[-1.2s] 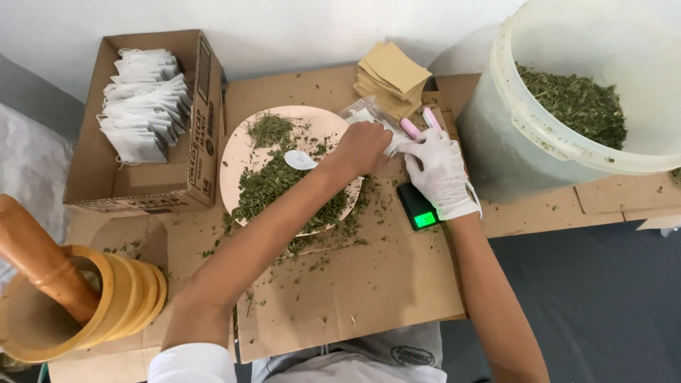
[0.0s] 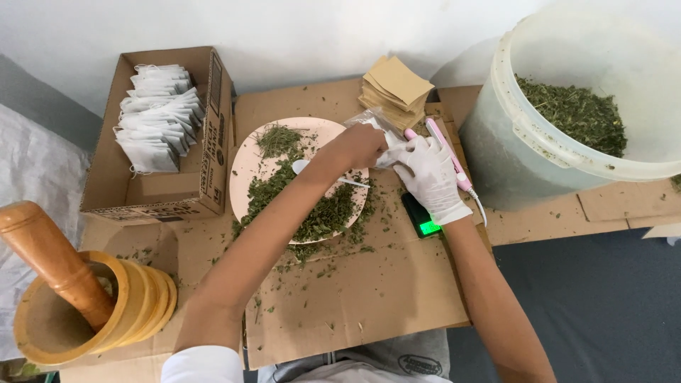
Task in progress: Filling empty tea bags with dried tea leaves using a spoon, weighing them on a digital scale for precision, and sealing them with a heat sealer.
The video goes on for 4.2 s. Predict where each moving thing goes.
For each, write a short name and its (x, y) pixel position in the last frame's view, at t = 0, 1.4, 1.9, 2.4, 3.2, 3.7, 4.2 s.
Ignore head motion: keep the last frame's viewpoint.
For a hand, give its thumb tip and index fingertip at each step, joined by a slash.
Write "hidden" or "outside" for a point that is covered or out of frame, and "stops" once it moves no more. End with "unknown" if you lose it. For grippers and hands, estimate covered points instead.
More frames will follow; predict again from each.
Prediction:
left hand: (376, 157)/(374, 160) (379, 165)/(377, 159) (381, 165)/(381, 154) (383, 164)/(385, 148) (381, 158)/(380, 152) (374, 150)/(376, 147) (372, 151)/(384, 132)
right hand: (389, 168)/(391, 160) (391, 168)/(394, 163) (389, 167)/(393, 164) (388, 167)/(393, 164) (392, 166)/(397, 164) (392, 163)/(397, 162) (416, 158)/(418, 156)

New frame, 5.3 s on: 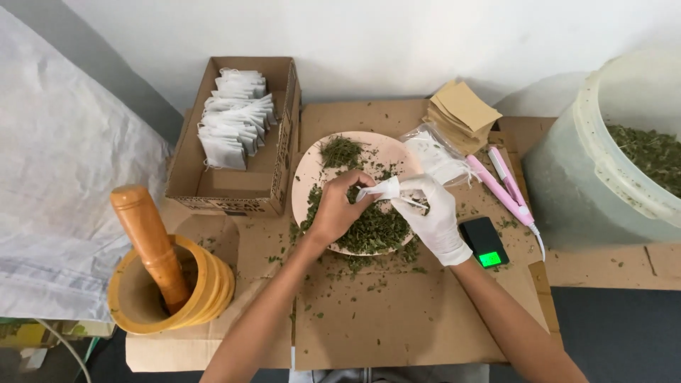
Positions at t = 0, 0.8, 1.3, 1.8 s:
empty white tea bag: (382, 189) (380, 202) (371, 210) (375, 200)
left hand: (374, 191)/(373, 188) (373, 186)/(388, 180) (384, 194)/(388, 193) (378, 189)/(387, 191)
right hand: (387, 196)/(395, 185) (399, 193)/(398, 192) (383, 221)/(384, 209) (384, 206)/(389, 202)

